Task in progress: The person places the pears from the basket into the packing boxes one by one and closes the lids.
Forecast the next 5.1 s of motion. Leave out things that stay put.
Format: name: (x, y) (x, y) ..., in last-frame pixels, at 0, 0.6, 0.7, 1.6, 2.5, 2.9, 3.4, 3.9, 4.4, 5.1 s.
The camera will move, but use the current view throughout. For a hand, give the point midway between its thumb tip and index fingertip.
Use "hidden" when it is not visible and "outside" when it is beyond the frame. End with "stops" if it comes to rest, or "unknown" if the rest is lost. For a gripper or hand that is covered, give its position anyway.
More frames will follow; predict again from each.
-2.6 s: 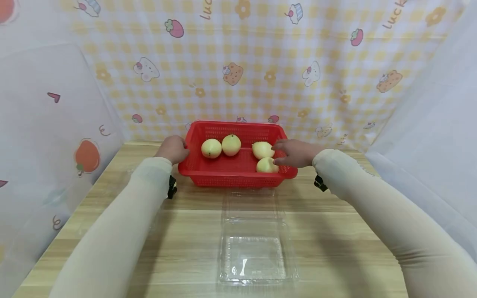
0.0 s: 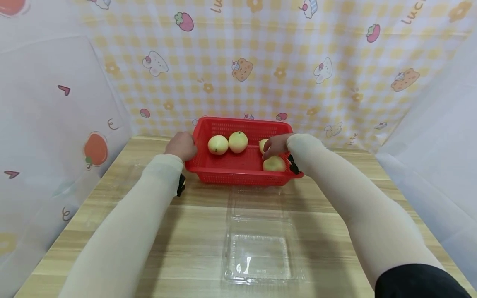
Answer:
right hand: (261, 156) (261, 157) (261, 158) (262, 163) (263, 165) (264, 165) (264, 164) (263, 165) stops

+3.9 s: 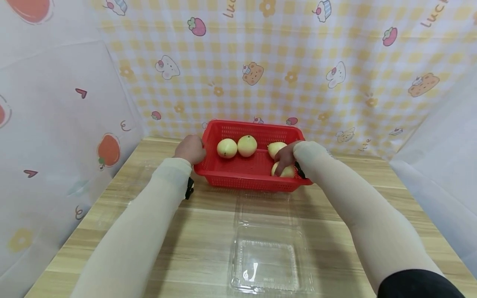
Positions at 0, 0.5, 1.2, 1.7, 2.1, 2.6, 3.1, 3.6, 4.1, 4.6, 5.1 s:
pale yellow pear: (284, 171) (282, 169) (282, 169) (282, 169) (282, 169) (282, 168) (280, 166) (281, 164) (283, 163) (286, 161) (288, 159)
right hand: (272, 170) (270, 170) (271, 171) (271, 171) (271, 170) (270, 168) (269, 167) (270, 165) (274, 162) (276, 159) (278, 158)

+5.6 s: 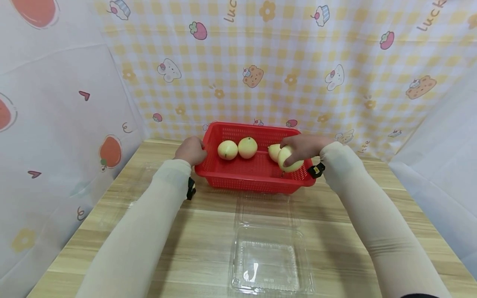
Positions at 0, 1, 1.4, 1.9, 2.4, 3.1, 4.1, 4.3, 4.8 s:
pale yellow pear: (291, 159) (294, 163) (294, 169) (295, 176) (294, 185) (293, 201) (285, 232) (284, 237) (281, 247)
right hand: (280, 158) (284, 163) (286, 168) (287, 175) (286, 187) (286, 204) (276, 234) (276, 238) (273, 249)

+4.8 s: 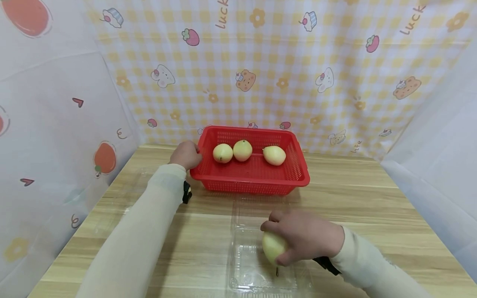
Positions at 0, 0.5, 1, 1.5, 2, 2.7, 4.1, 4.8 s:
pale yellow pear: (277, 247) (276, 254) (276, 260) (275, 263) (276, 260) (276, 256) stops
right hand: (268, 249) (268, 255) (269, 263) (269, 263) (270, 258) (270, 242) (270, 185) (270, 156)

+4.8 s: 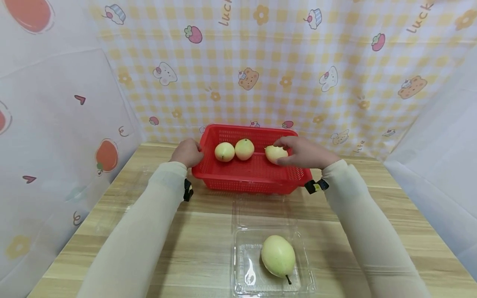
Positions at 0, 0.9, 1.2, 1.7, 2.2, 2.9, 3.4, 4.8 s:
right hand: (273, 156) (271, 138) (269, 142) (267, 144) (266, 150) (266, 152) (265, 155) (263, 158)

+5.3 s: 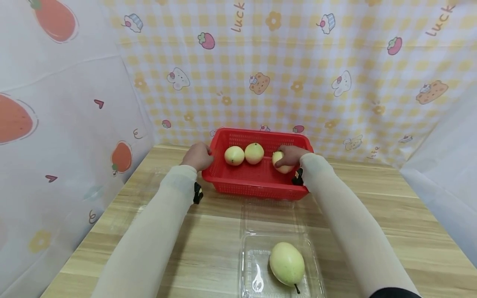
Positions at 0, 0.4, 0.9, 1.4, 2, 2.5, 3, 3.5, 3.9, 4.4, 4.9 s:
pale yellow pear: (283, 162) (284, 161) (284, 164) (284, 162) (283, 159) (282, 155) (281, 157) (280, 164) (279, 172) (275, 183) (273, 196)
right hand: (273, 161) (277, 159) (277, 162) (277, 159) (276, 156) (276, 155) (274, 157) (274, 164) (273, 173) (270, 183) (268, 199)

